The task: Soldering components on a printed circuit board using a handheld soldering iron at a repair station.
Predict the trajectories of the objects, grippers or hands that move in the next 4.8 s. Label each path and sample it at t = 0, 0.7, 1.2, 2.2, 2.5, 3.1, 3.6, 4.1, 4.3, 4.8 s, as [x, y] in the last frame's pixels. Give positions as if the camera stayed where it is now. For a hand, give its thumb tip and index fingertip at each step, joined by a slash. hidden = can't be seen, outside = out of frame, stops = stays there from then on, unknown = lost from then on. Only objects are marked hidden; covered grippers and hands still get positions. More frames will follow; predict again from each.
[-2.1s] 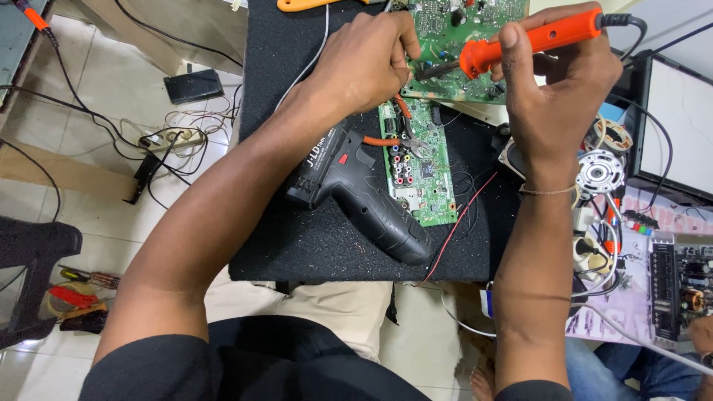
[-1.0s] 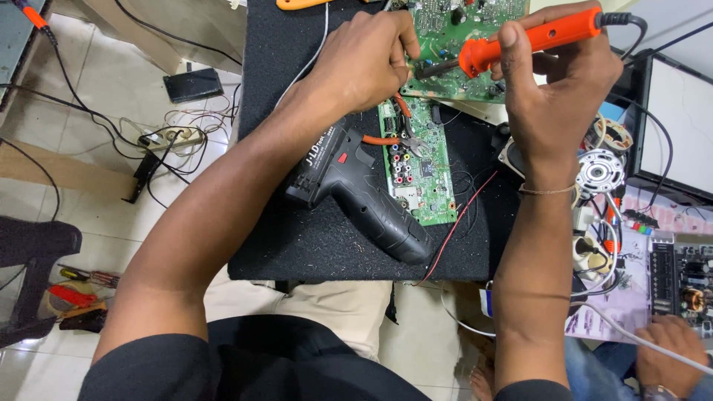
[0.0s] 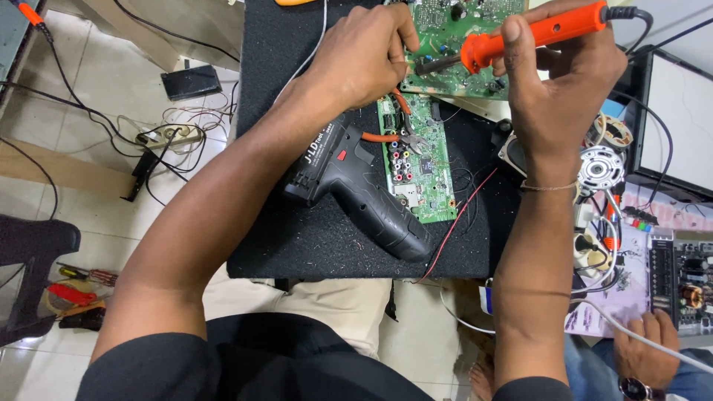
left hand: [405, 69]/[412, 50] [394, 63]/[417, 50] [386, 59]/[421, 48] [389, 59]/[429, 50] [391, 63]/[426, 49] [396, 68]/[425, 51] [395, 68]/[424, 50] [394, 66]/[421, 48] [399, 68]/[420, 49] [401, 70]/[420, 50]
right hand: [508, 15]/[525, 22] [514, 10]/[526, 23] [524, 10]/[534, 21] [524, 11]/[530, 24] [517, 12]/[528, 26] [518, 11]/[530, 22] [513, 12]/[526, 23] [509, 14]/[520, 20] stops

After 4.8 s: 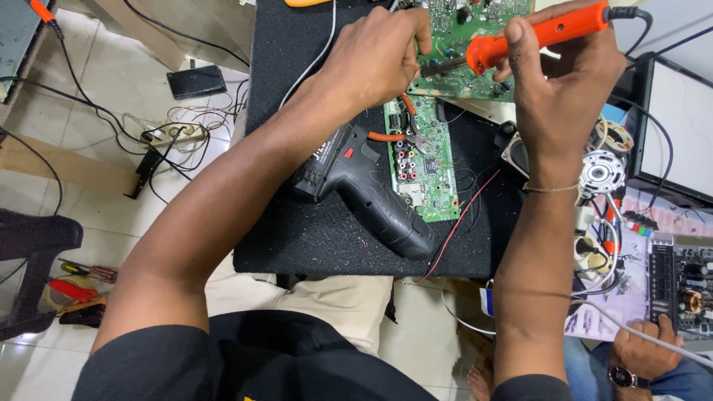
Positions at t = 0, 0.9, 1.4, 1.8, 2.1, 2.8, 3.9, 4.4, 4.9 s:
left hand: [406, 71]/[425, 52] [402, 60]/[427, 53] [401, 55]/[414, 67] [392, 58]/[410, 72] [401, 57]/[404, 72] [407, 54]/[416, 61] [401, 59]/[415, 55] [405, 63]/[419, 53] [403, 51]/[425, 51]
right hand: [509, 15]/[526, 23] [529, 13]/[540, 21] [529, 14]/[538, 22] [525, 15]/[535, 24] [527, 16]/[543, 27] [524, 17]/[545, 27] [527, 8]/[538, 16] [531, 7]/[539, 9] [533, 8]/[544, 6]

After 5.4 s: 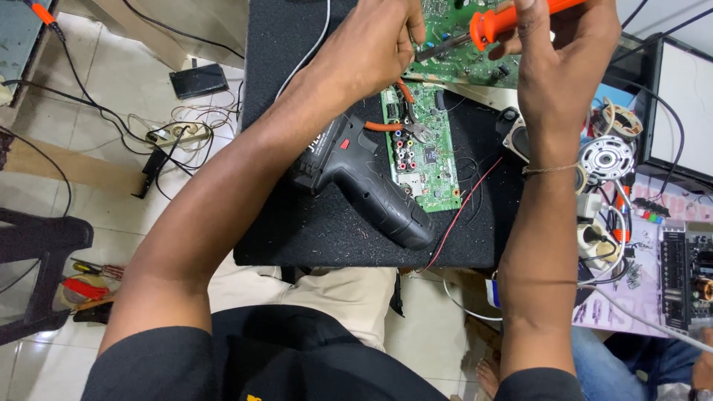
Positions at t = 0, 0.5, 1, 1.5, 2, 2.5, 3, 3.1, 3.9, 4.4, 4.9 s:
right hand: outside outside outside outside outside/[548, 3] outside [520, 1]/outside [519, 2]/[536, 1] [514, 4]/[532, 6] [513, 4]/[534, 6] [527, 2]/[538, 2]

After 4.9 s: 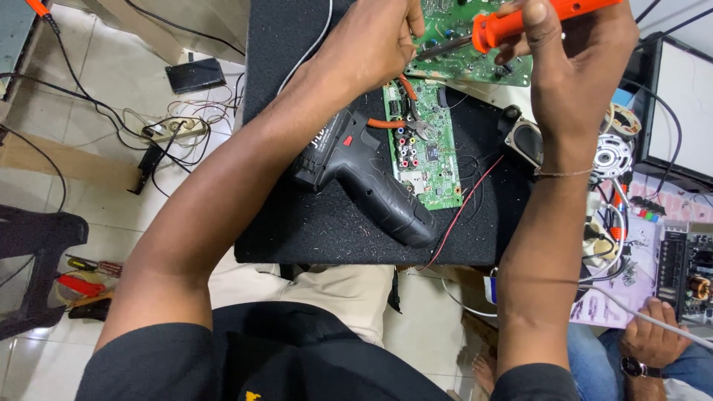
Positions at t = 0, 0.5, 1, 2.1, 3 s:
orange soldering iron: [538, 16] [532, 14] [534, 13] [537, 13] outside
left hand: [404, 47]/[414, 36] [407, 49]/[414, 35] [407, 49]/[414, 35] [412, 47]/[413, 35] [409, 26]/[412, 36]
right hand: outside outside/[541, 4] outside/[542, 4] outside outside

